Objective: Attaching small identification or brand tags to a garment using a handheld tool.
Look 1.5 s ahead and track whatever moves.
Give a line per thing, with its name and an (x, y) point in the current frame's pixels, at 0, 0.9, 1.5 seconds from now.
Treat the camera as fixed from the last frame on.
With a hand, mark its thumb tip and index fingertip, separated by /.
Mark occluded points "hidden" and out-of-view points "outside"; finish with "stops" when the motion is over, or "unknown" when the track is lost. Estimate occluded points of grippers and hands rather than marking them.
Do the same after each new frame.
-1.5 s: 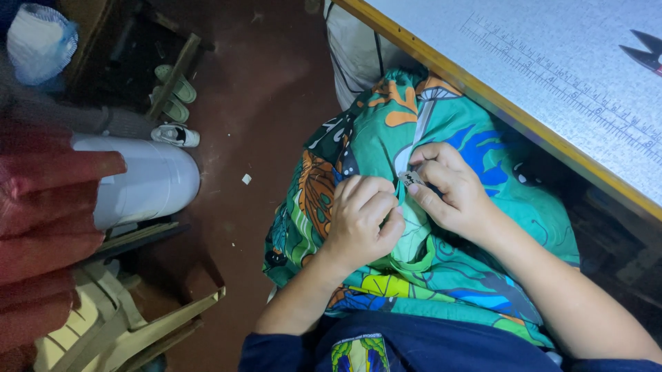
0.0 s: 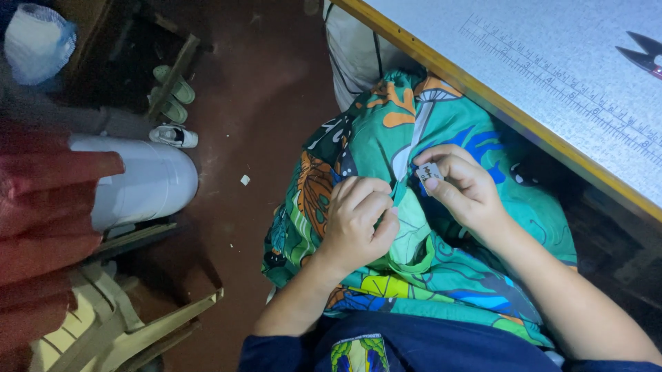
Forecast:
small metal razor blade: (429, 175) (418, 174) (408, 177)
right hand: (426, 178)/(432, 191) (416, 178)/(421, 192) (408, 180)/(417, 189)

